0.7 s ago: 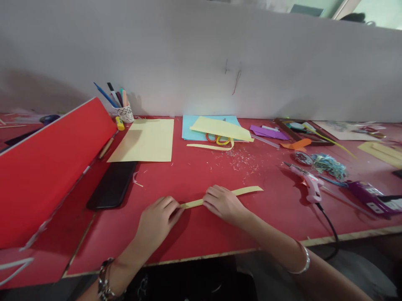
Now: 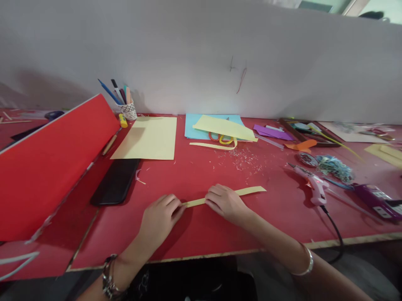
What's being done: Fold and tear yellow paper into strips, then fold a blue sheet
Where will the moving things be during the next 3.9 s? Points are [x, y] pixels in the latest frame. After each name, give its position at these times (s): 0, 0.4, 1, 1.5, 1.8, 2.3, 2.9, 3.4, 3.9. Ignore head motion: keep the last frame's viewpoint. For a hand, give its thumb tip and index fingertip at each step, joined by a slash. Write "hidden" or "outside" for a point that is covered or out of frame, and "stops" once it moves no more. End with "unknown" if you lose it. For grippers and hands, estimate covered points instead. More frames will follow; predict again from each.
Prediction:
long folded yellow paper strip: [202, 201] [200, 201] [199, 202] [199, 202] [199, 202] [200, 194] [205, 173] [239, 177] [241, 184]
left hand: [183, 203]/[177, 212] [181, 204]/[177, 210] [180, 203]/[176, 209] [173, 205]/[169, 212] [176, 206]/[178, 205] [181, 194]/[180, 199] [190, 168]/[187, 169] [198, 177]/[197, 180] [197, 176]/[192, 179]
right hand: [205, 200]/[208, 204] [203, 199]/[207, 203] [202, 198]/[208, 202] [203, 198]/[207, 202] [202, 199]/[207, 201] [206, 193]/[207, 198] [208, 176]/[208, 180] [202, 178]/[203, 182] [203, 180]/[201, 179]

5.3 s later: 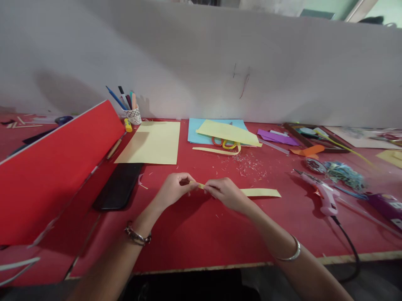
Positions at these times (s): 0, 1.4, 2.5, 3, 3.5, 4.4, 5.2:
long folded yellow paper strip: [246, 192] [245, 196] [198, 183] [203, 183] stops
left hand: [200, 184]/[196, 189] [197, 177]/[194, 192] [201, 185]/[200, 187] [198, 179]/[198, 187] [197, 176]/[197, 187] [182, 165]/[181, 175] [194, 176]/[190, 187]

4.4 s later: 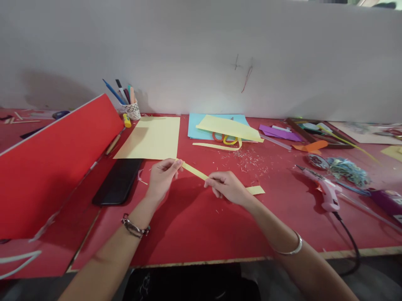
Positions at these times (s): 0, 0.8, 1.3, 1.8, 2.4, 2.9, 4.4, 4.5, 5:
long folded yellow paper strip: [203, 176] [202, 179] [200, 179] [192, 180] [187, 171] [177, 163] [181, 167] [182, 166] [206, 209]
left hand: [182, 161]/[181, 170] [193, 172]/[189, 183] [197, 179]/[193, 192] [201, 182]/[199, 191] [195, 173]/[196, 178] [186, 164]/[186, 174] [198, 175]/[198, 180] [192, 168]/[192, 168] [194, 209]/[195, 204]
right hand: [207, 181]/[207, 191] [203, 184]/[206, 191] [202, 186]/[206, 194] [201, 189]/[202, 197] [203, 180]/[202, 190] [207, 178]/[204, 177] [204, 180]/[204, 189] [206, 182]/[206, 191] [211, 209]/[219, 213]

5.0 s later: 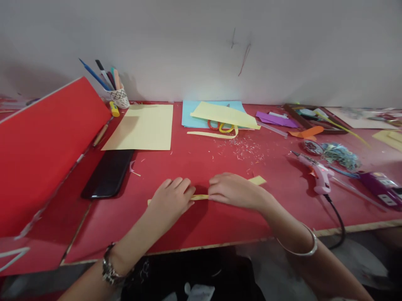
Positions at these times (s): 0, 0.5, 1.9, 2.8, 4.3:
long folded yellow paper strip: [202, 197] [203, 199] [203, 202] [198, 203] [196, 203]
left hand: [190, 198]/[191, 194] [189, 203]/[195, 199] [194, 201]/[190, 209] [169, 207]/[160, 213] [168, 254]/[155, 210]

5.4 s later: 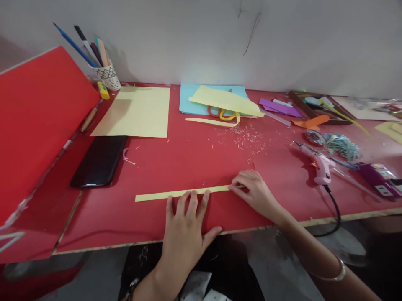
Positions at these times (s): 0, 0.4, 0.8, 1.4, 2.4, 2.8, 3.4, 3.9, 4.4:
long folded yellow paper strip: [199, 191] [199, 191] [199, 191] [199, 192] [200, 191] [199, 191] [200, 191] [200, 191] [190, 192]
left hand: [219, 222]/[207, 192] [215, 222]/[206, 192] [213, 222]/[206, 193] [213, 221]/[205, 192] [212, 220]/[205, 193] [211, 221]/[205, 193] [201, 224]/[195, 195] [168, 231]/[155, 199] [168, 204]/[153, 193]
right hand: [230, 184]/[235, 191] [237, 182]/[243, 189] [241, 182]/[248, 189] [241, 182]/[248, 189] [234, 199]/[225, 185] [218, 214]/[211, 191] [244, 208]/[236, 187] [246, 207]/[237, 187] [221, 187]/[215, 185]

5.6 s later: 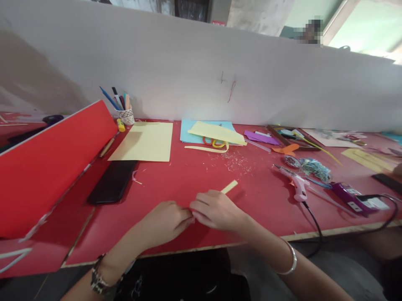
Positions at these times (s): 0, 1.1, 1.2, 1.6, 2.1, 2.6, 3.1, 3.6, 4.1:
long folded yellow paper strip: [193, 214] [182, 215] [177, 213] [182, 212] [143, 221] [179, 207] [199, 213] [196, 218] [188, 211]
left hand: [188, 216]/[185, 225] [171, 216]/[160, 233] [168, 215]/[160, 233] [179, 213]/[175, 225] [189, 210]/[186, 219] [135, 209]/[134, 217] [193, 213]/[192, 214] [195, 213]/[186, 226] [183, 209]/[178, 220]
right hand: [193, 213]/[192, 212] [238, 197]/[241, 203] [241, 189]/[242, 196] [202, 208]/[203, 213] [199, 214]/[208, 227] [225, 199]/[233, 209] [213, 209]/[219, 218] [206, 214]/[207, 220] [225, 183]/[222, 188]

